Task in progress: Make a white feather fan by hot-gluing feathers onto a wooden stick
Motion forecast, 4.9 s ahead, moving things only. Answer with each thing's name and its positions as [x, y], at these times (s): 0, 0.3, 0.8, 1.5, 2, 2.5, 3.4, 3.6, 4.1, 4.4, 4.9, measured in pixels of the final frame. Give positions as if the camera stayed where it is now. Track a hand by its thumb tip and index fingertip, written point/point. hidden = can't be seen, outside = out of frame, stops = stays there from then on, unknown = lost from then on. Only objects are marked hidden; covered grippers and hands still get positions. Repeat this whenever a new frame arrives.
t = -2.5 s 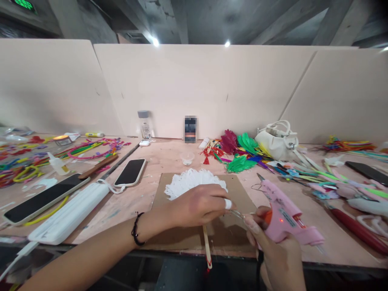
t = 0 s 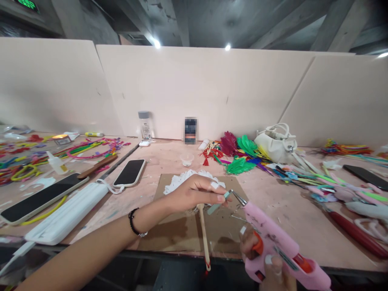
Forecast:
pink hot glue gun: [279, 245] [280, 245] [280, 246] [280, 247] [275, 242] [283, 236] [292, 231] stops
mint green tweezers: [219, 202] [219, 203] [219, 203] [218, 202] [216, 199] [206, 196] hidden hidden hidden hidden hidden
left hand: [225, 202]/[229, 201] [226, 202]/[229, 203] [225, 202]/[229, 203] [225, 202]/[229, 203] [221, 199]/[225, 200] [219, 195]/[221, 196] [213, 186]/[209, 193] [213, 186]/[210, 193] [212, 191]/[210, 197] stops
right hand: [253, 259]/[243, 258] [255, 256]/[240, 260] [258, 256]/[243, 262] [252, 259]/[241, 264] [263, 248]/[249, 257] [261, 240]/[252, 237] [279, 234]/[262, 220] [279, 233]/[262, 223] stops

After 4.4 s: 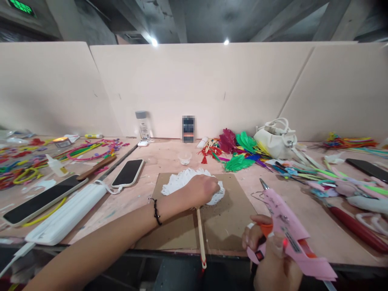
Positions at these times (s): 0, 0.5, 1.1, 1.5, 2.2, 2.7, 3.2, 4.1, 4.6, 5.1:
pink hot glue gun: [288, 229] [288, 230] [283, 229] [282, 227] [281, 227] [281, 227] [280, 227] [278, 204] [287, 211] [285, 211]
mint green tweezers: hidden hidden hidden hidden hidden hidden hidden [199, 193] [219, 199] [219, 202]
left hand: [210, 189]/[209, 196] [210, 190]/[210, 195] [213, 190]/[210, 195] [214, 190]/[211, 195] [215, 194]/[212, 195] [220, 195]/[215, 193] [219, 194]/[221, 184] [193, 193]/[193, 199] [211, 198]/[215, 200] [212, 199]/[216, 201]
right hand: [274, 231]/[258, 223] [272, 231]/[256, 222] [268, 228]/[253, 221] [268, 227]/[253, 222] [264, 227]/[252, 221] [264, 228]/[252, 221] [263, 229]/[252, 221] [271, 197]/[259, 202] [270, 207]/[261, 209] [269, 209]/[260, 212]

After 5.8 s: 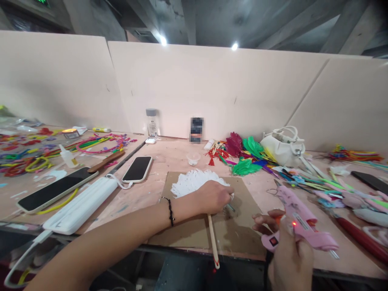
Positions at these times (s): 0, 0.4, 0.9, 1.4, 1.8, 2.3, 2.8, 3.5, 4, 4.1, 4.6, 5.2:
pink hot glue gun: [298, 217] [298, 217] [298, 218] [298, 218] [299, 218] [300, 219] [293, 217] [287, 214] [266, 202] [259, 201] [257, 201] [266, 206]
mint green tweezers: [230, 206] [230, 201] [206, 190] [205, 184] [218, 212] [209, 171] [195, 156] [195, 152] [205, 163] [211, 173] [218, 194] [194, 149]
white feather fan with wooden handle: [206, 198] [206, 198] [206, 198] [207, 193] [207, 196] [205, 190] stops
left hand: [223, 199]/[222, 203] [222, 196]/[225, 197] [198, 197]/[210, 194] [202, 188]/[208, 189] [220, 224]/[211, 212] [208, 176]/[209, 177] [196, 158]/[195, 154] [192, 155]/[190, 156] [209, 169]/[206, 172] [219, 181]/[214, 185] [222, 204]/[222, 203] [193, 152]/[194, 154]
right hand: [283, 214]/[271, 216] [283, 215]/[270, 216] [283, 214]/[271, 215] [284, 214]/[272, 215] [283, 215]/[270, 217] [285, 215]/[271, 217] [280, 214]/[268, 216] [274, 213]/[261, 215] [236, 201]/[243, 203] [229, 200]/[238, 200] [224, 202]/[234, 202] [235, 202]/[243, 205]

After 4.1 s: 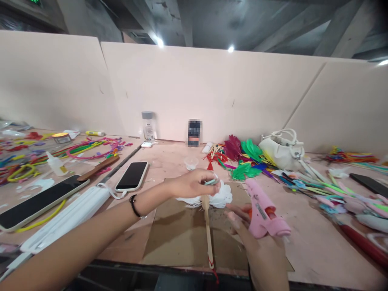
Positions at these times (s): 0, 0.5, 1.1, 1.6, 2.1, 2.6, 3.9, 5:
pink hot glue gun: [263, 212] [260, 212] [270, 217] [273, 219] [271, 220] [270, 221] [264, 219] [270, 221]
mint green tweezers: [211, 182] [219, 205] [193, 154] [202, 175] [220, 231] [221, 234] [223, 239] [223, 230]
left hand: [220, 190]/[214, 194] [224, 216]/[224, 215] [191, 157]/[192, 159] [207, 177]/[204, 179] [232, 227]/[233, 229] [231, 226]/[230, 229] [229, 229]/[224, 235] [226, 225]/[227, 232]
right hand: [231, 211]/[240, 209] [225, 212]/[235, 212] [238, 213]/[245, 216] [236, 216]/[250, 215] [236, 220]/[247, 219] [235, 221]/[246, 220] [237, 228]/[239, 225] [236, 223]/[244, 222]

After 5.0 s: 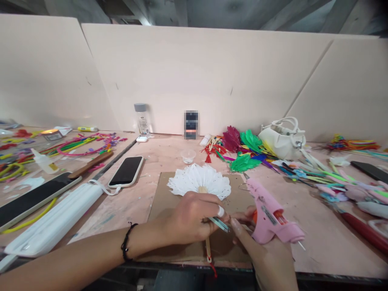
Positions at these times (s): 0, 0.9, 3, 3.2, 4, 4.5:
pink hot glue gun: [269, 213] [263, 210] hidden hidden hidden [263, 223]
mint green tweezers: [219, 224] [223, 236] [122, 164] [123, 164] [205, 216] [205, 204]
left hand: [223, 219]/[225, 225] [220, 218]/[218, 229] [127, 156]/[121, 161] [125, 156]/[121, 156] [219, 229]/[223, 227] [226, 214]/[225, 221]

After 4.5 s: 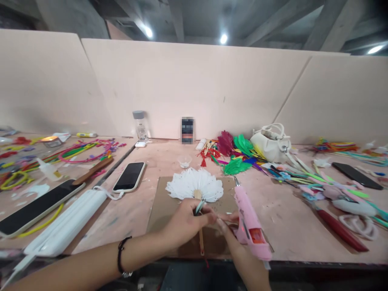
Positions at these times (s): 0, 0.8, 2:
pink hot glue gun: [249, 221] [237, 222] [245, 229]
mint green tweezers: [200, 206] [199, 228] [198, 231]
left hand: [217, 215]/[217, 220] [209, 225]/[208, 230] [209, 226]/[208, 234]
right hand: [220, 220]/[221, 220] [215, 227]/[215, 224] [216, 228]/[216, 228]

